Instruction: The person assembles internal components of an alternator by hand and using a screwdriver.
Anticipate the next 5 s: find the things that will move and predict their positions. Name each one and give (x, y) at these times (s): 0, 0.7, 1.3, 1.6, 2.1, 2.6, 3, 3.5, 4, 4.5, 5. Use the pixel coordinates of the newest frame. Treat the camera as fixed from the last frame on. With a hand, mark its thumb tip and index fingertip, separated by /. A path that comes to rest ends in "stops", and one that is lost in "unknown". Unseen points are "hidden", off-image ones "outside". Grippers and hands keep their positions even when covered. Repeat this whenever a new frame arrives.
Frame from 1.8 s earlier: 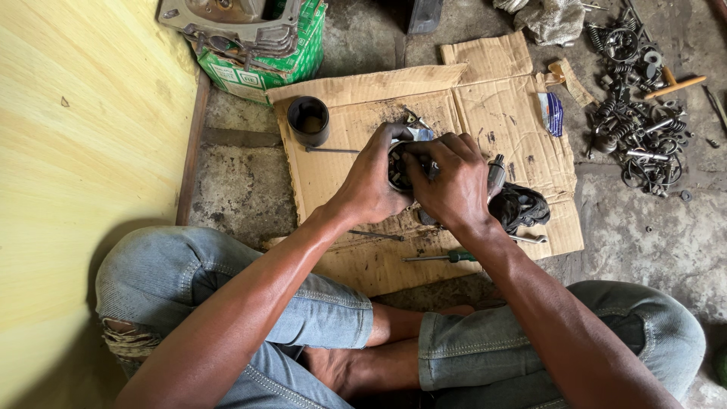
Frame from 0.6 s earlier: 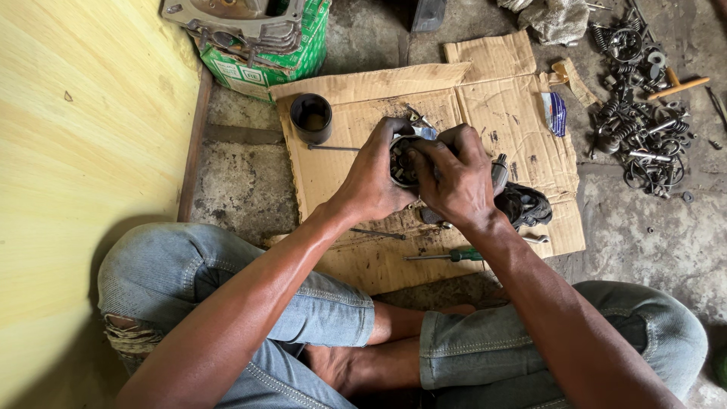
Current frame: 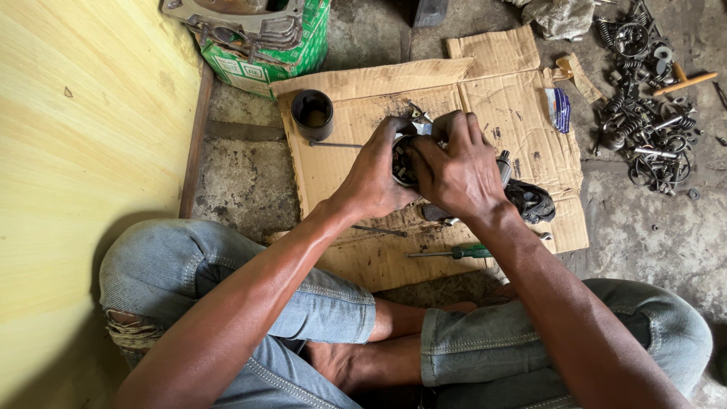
right hand: (414, 155)/(418, 143) (423, 161)/(422, 150) (420, 157)/(425, 144) (426, 156)/(430, 145) (422, 155)/(426, 142) (426, 154)/(427, 138) (426, 159)/(423, 149) (423, 160)/(421, 148) (427, 167)/(424, 152) (429, 162)/(426, 148) (425, 161)/(428, 151)

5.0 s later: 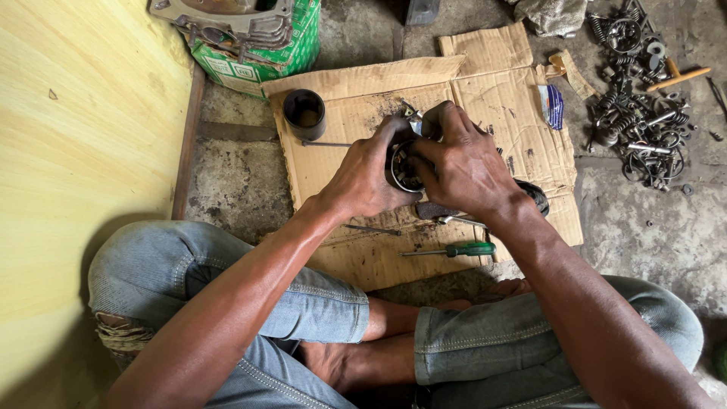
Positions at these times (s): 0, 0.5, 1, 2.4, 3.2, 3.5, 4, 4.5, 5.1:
round metal alternator housing: (409, 164) (406, 165) (408, 166) (403, 163) (395, 156) (394, 154) (397, 155) (399, 160) (399, 166)
green-handled screwdriver: hidden hidden hidden hidden (412, 186) (413, 185) (473, 118) (437, 135) (427, 159)
left hand: (420, 195)/(410, 127) (419, 200)/(411, 132) (410, 193)/(409, 127) (397, 155)/(416, 126) (386, 148)/(403, 120) (379, 146)/(393, 114) (385, 144)/(395, 116) (392, 147)/(400, 122) (388, 156)/(409, 132)
right hand: (416, 160)/(419, 149) (419, 163)/(419, 151) (419, 158)/(419, 144) (407, 147)/(414, 144) (440, 156)/(439, 150) (426, 190)/(422, 177) (458, 114)/(447, 117) (420, 145)/(425, 137) (425, 158)/(420, 155)

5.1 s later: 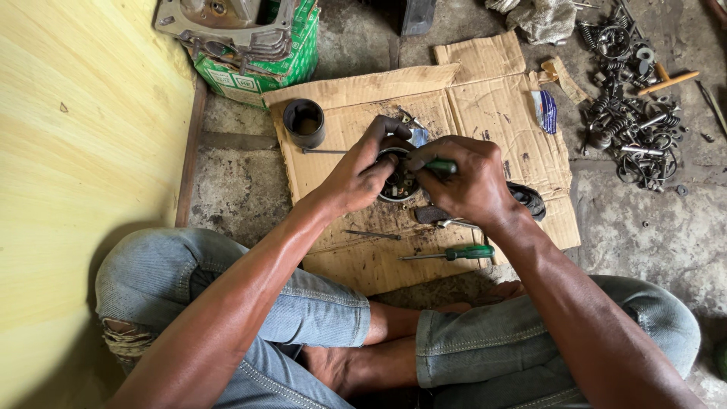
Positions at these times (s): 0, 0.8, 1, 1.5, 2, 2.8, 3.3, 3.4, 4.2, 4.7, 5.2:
green-handled screwdriver: (425, 165) (436, 151) (436, 150) (435, 151) (433, 148) (430, 144) stops
right hand: (423, 164)/(418, 160) (420, 154)/(430, 147) (419, 152)/(429, 145) (423, 155)/(428, 149) (425, 153)/(425, 148) (415, 151)/(421, 144) (413, 148)/(421, 140) (414, 148)/(422, 140) (413, 152)/(419, 145) stops

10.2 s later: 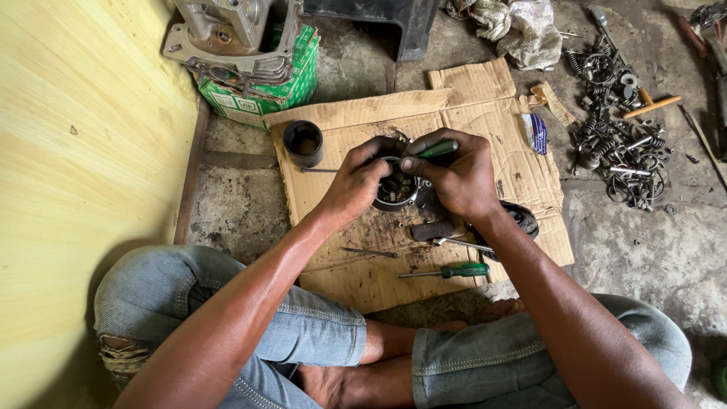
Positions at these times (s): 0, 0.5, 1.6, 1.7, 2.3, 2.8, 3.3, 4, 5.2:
left hand: (387, 167)/(405, 158) (378, 165)/(401, 148) (382, 161)/(399, 152) (382, 164)/(400, 153) (384, 170)/(399, 154) (384, 172)/(400, 153) (383, 172)/(397, 155) (382, 173)/(394, 153) (380, 175)/(388, 155)

